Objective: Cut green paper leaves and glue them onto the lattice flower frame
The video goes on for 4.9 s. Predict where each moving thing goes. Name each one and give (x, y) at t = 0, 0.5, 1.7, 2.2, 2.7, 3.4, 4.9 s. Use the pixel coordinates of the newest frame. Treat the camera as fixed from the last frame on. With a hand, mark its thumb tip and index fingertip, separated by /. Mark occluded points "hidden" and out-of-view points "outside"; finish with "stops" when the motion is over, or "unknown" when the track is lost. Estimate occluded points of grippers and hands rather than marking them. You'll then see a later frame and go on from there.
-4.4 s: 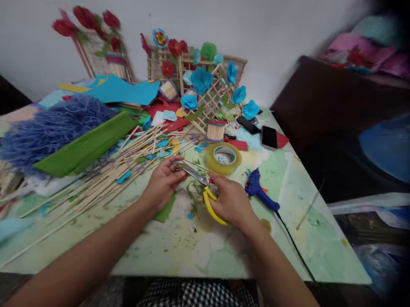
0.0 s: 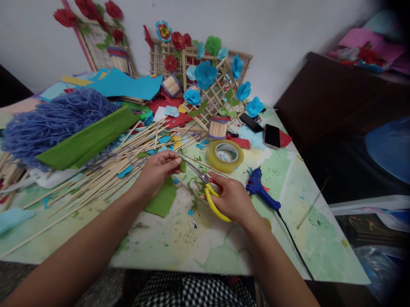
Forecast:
yellow and red handled scissors: (208, 182) (207, 182) (227, 168) (233, 165) (227, 169) (216, 177) (221, 173)
small green paper leaf cutouts: (182, 165) (183, 167) (188, 163) (191, 164) (194, 171) (205, 186) (199, 181)
left hand: (184, 160)/(180, 160) (186, 162)/(181, 161) (186, 165)/(182, 161) (188, 167)/(187, 159) (193, 176)/(188, 170) (205, 190)/(202, 182) (201, 181)/(198, 178)
right hand: (204, 192)/(207, 173) (204, 191)/(206, 173) (227, 174)/(235, 159) (226, 174)/(234, 156) (217, 177)/(226, 161) (206, 185)/(214, 166) (212, 182)/(219, 166)

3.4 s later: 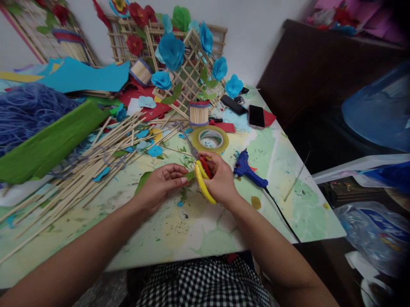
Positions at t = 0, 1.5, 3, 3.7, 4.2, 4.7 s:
yellow and red handled scissors: (199, 165) (205, 160) (194, 170) stops
small green paper leaf cutouts: (190, 176) (183, 172) (158, 157) stops
left hand: (189, 179)/(187, 172) (185, 171)/(182, 169) (169, 159)/(165, 154) stops
right hand: (189, 175)/(197, 154) (196, 171)/(202, 153) (192, 181)/(196, 159) (190, 183)/(193, 164) stops

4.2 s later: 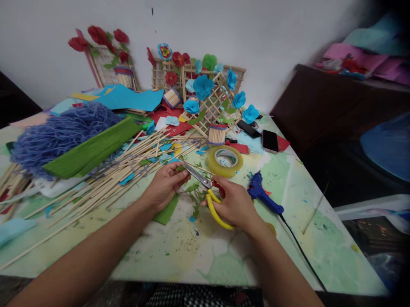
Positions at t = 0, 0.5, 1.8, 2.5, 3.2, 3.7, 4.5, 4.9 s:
yellow and red handled scissors: (209, 188) (210, 187) (211, 187) (212, 188) (212, 189) (215, 181) (209, 187) (208, 188)
right hand: (205, 198)/(209, 183) (207, 197)/(210, 182) (208, 197)/(211, 184) (210, 198)/(212, 183) (209, 199)/(211, 186) (213, 189)/(217, 179) (205, 197)/(210, 180) (204, 197)/(210, 181)

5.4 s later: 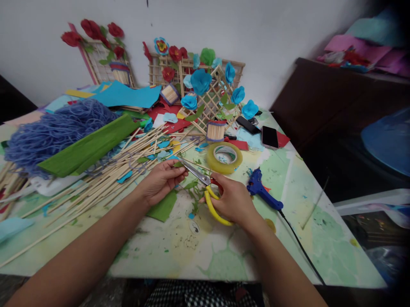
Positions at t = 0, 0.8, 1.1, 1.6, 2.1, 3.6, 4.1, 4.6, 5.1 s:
yellow and red handled scissors: (208, 184) (208, 184) (209, 184) (209, 185) (209, 186) (212, 181) (216, 179) (217, 180) (221, 176)
small green paper leaf cutouts: (178, 165) (179, 163) (179, 163) (179, 165) (179, 168) (183, 177) (204, 188) (204, 190) (199, 181)
left hand: (185, 170)/(184, 164) (186, 165)/(183, 163) (186, 164)/(184, 164) (183, 166)/(182, 167) (185, 172)/(184, 173) (187, 174)/(185, 179) (203, 184)/(203, 189) (205, 193)/(210, 186) (200, 180)/(194, 178)
right hand: (204, 193)/(208, 178) (205, 194)/(209, 183) (206, 194)/(210, 183) (206, 195)/(209, 180) (207, 198)/(207, 180) (205, 193)/(209, 179) (204, 194)/(209, 178) (209, 192)/(208, 196) (209, 185)/(214, 177)

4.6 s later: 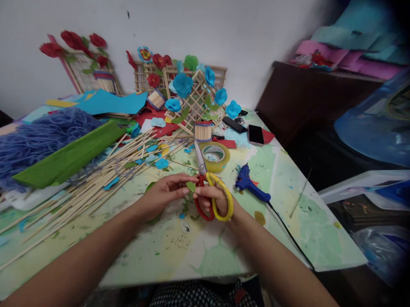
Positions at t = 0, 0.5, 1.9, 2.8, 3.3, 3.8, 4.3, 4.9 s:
yellow and red handled scissors: (204, 177) (208, 173) (210, 163) (218, 165) stops
small green paper leaf cutouts: (191, 187) (186, 179) (158, 159) (163, 161) (176, 171) (176, 170) (173, 168) (170, 167)
left hand: (192, 190)/(197, 183) (187, 177)/(182, 176) (165, 162)/(161, 159) (171, 165)/(165, 153) (181, 177)/(178, 164) (180, 177)/(176, 162) (181, 174)/(174, 160) (179, 173)/(174, 161)
right hand: (195, 188)/(195, 193) (195, 182)/(202, 175) (205, 169)/(212, 166) (185, 170)/(182, 173) (184, 171)/(181, 169) (186, 167)/(181, 166) (182, 169)/(183, 171) (184, 166)/(180, 168)

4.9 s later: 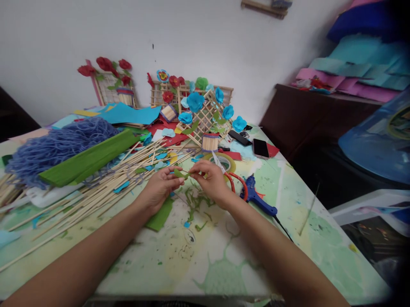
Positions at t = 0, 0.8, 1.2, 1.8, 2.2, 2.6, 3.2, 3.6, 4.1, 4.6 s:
left hand: (187, 180)/(182, 168) (186, 175)/(180, 175) (186, 176)/(179, 176) (187, 178)/(180, 164) (187, 179)/(181, 165) (188, 180)/(182, 165) (188, 179)/(180, 163) (188, 182)/(182, 165) stops
right hand: (192, 174)/(188, 175) (195, 173)/(194, 175) (193, 174)/(192, 175) (186, 181)/(189, 173) (190, 177)/(193, 170) (191, 177)/(193, 170) (186, 179)/(191, 171) (188, 180)/(191, 171) (199, 164)/(198, 169) (186, 179)/(190, 186)

